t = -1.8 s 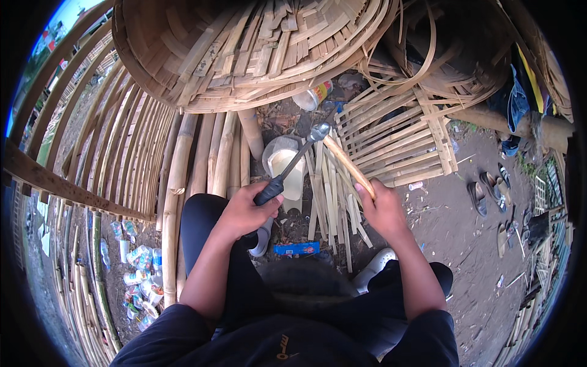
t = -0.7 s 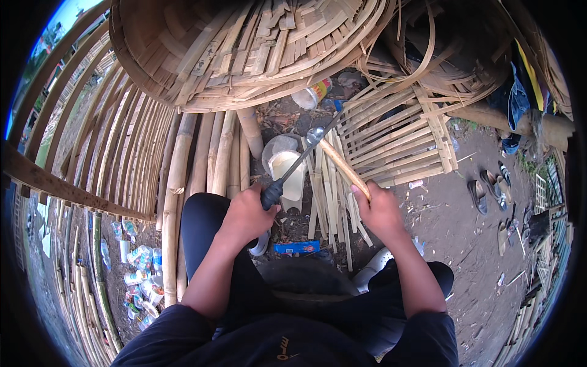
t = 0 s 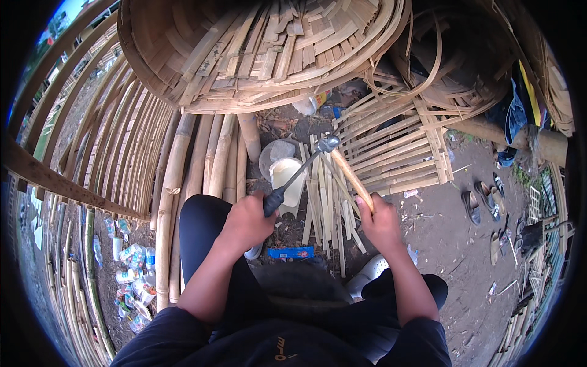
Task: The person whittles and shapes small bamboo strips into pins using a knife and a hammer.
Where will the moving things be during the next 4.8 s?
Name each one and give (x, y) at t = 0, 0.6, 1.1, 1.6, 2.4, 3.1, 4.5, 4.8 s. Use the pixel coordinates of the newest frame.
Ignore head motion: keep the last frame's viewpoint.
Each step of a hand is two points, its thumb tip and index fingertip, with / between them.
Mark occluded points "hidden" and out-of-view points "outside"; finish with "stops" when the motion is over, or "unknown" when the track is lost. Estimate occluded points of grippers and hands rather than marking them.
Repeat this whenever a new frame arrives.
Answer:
black-handled knife: (298, 172) (303, 169) (301, 173) (304, 177) (275, 160) (312, 185) (303, 175) (302, 174)
ball-peen hammer with wooden handle: (345, 168) (339, 166) (348, 161) (348, 164) (355, 163) (339, 171) (364, 172) (359, 174)
pale curved piece of split bamboo: (288, 183) (291, 182) (288, 183) (292, 183) (271, 175) (299, 187) (295, 174) (292, 176)
left hand: (275, 213)/(262, 205) (276, 207)/(267, 200) (274, 212)/(265, 205) (280, 216)/(271, 208) (267, 202)/(257, 193) (296, 222)/(281, 225) (286, 203)/(274, 213) (290, 199)/(278, 215)
right hand: (360, 200)/(369, 207) (354, 195)/(363, 203) (362, 197)/(371, 202) (356, 199)/(363, 207) (361, 197)/(368, 204) (355, 199)/(365, 207) (376, 203)/(385, 214) (372, 205)/(382, 213)

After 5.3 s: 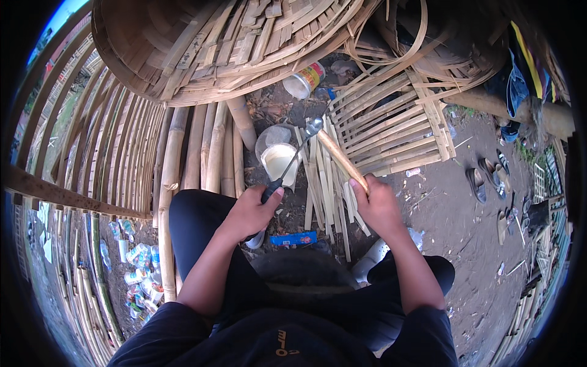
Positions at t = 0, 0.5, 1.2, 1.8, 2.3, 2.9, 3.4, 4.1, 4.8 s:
ball-peen hammer with wooden handle: (336, 151) (388, 136) (334, 130) (331, 146) (329, 152) (352, 132) (328, 150) (323, 150) (325, 155)
left hand: (281, 191)/(270, 207) (282, 187)/(272, 203) (278, 199)/(270, 203) (287, 204)/(278, 208) (285, 206)/(281, 209) (282, 208)/(279, 211) (284, 208)/(280, 214) (283, 214)/(276, 218) (282, 208)/(278, 211)
right hand: (354, 182)/(365, 189) (364, 170)/(368, 174) (349, 169)/(359, 174) (344, 177)/(354, 185) (352, 181)/(357, 186) (359, 170)/(366, 176) (340, 180)/(349, 187) (336, 180)/(344, 189) (345, 180)/(352, 185)

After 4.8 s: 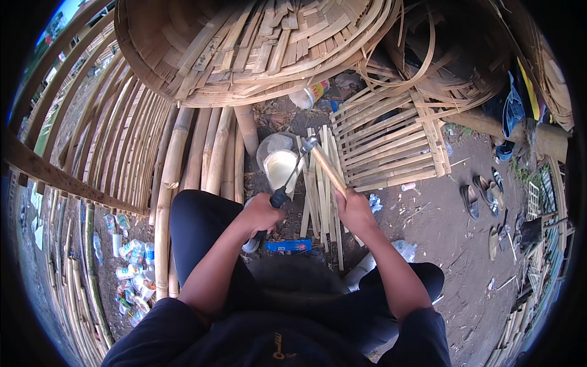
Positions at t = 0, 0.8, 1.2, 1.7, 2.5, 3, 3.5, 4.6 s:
ball-peen hammer with wooden handle: (325, 164) (350, 167) (330, 165) (325, 171) (326, 169) (328, 164) (328, 165) (321, 181)
right hand: (342, 190)/(349, 195) (346, 194)/(353, 199) (339, 192)/(347, 200) (336, 194)/(345, 202) (336, 192)/(343, 200) (339, 189)/(345, 198) (335, 193)/(342, 202) (330, 198)/(338, 205)

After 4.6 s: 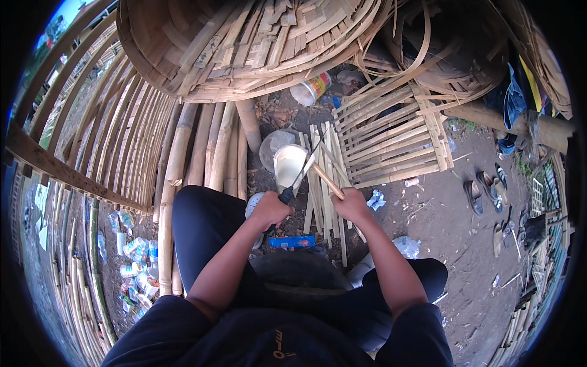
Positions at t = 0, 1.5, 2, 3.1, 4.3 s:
black-handled knife: (302, 170) (284, 158) (300, 164) (298, 168) (299, 173)
ball-peen hammer with wooden handle: (324, 177) (340, 167) (385, 167) (329, 175) (325, 172)
pale curved piece of split bamboo: (291, 167) (272, 158) (288, 158) (286, 163) (289, 165)
left hand: (289, 211)/(283, 215) (281, 200)/(279, 201) (285, 205)/(283, 207) (285, 207)/(281, 209) (284, 211)/(280, 215)
right hand: (333, 194)/(341, 200) (338, 196)/(339, 200) (346, 172)/(348, 181) (338, 200)/(341, 202) (335, 195)/(337, 198)

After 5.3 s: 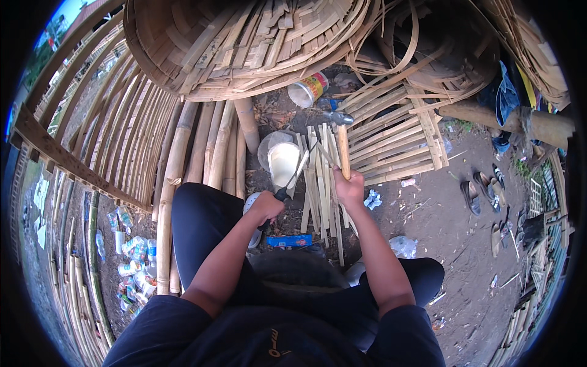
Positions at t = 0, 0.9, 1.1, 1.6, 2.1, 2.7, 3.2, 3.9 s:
black-handled knife: (296, 172) (300, 171) (303, 170) (304, 176) (312, 175) (305, 171) (306, 179) (306, 178)
ball-peen hammer with wooden handle: (343, 146) (339, 165) (365, 159) (386, 163) (373, 166) (363, 170) (344, 171) (330, 176)
pale curved piece of split bamboo: (284, 165) (289, 163) (291, 164) (296, 164) (299, 163) (295, 159) (299, 167) (296, 166)
left hand: (279, 209)/(277, 214) (284, 204)/(283, 202) (280, 202)/(275, 195) (285, 200)/(276, 197) (287, 201)/(278, 197) (285, 194)/(274, 192) (294, 202)/(285, 206) (286, 198)/(275, 198)
right hand: (336, 172)/(337, 182) (348, 192)/(354, 194) (378, 189)/(387, 191) (397, 190)/(406, 195) (383, 193)/(394, 197) (376, 195)/(384, 201) (349, 194)/(358, 203) (333, 190)/(343, 208)

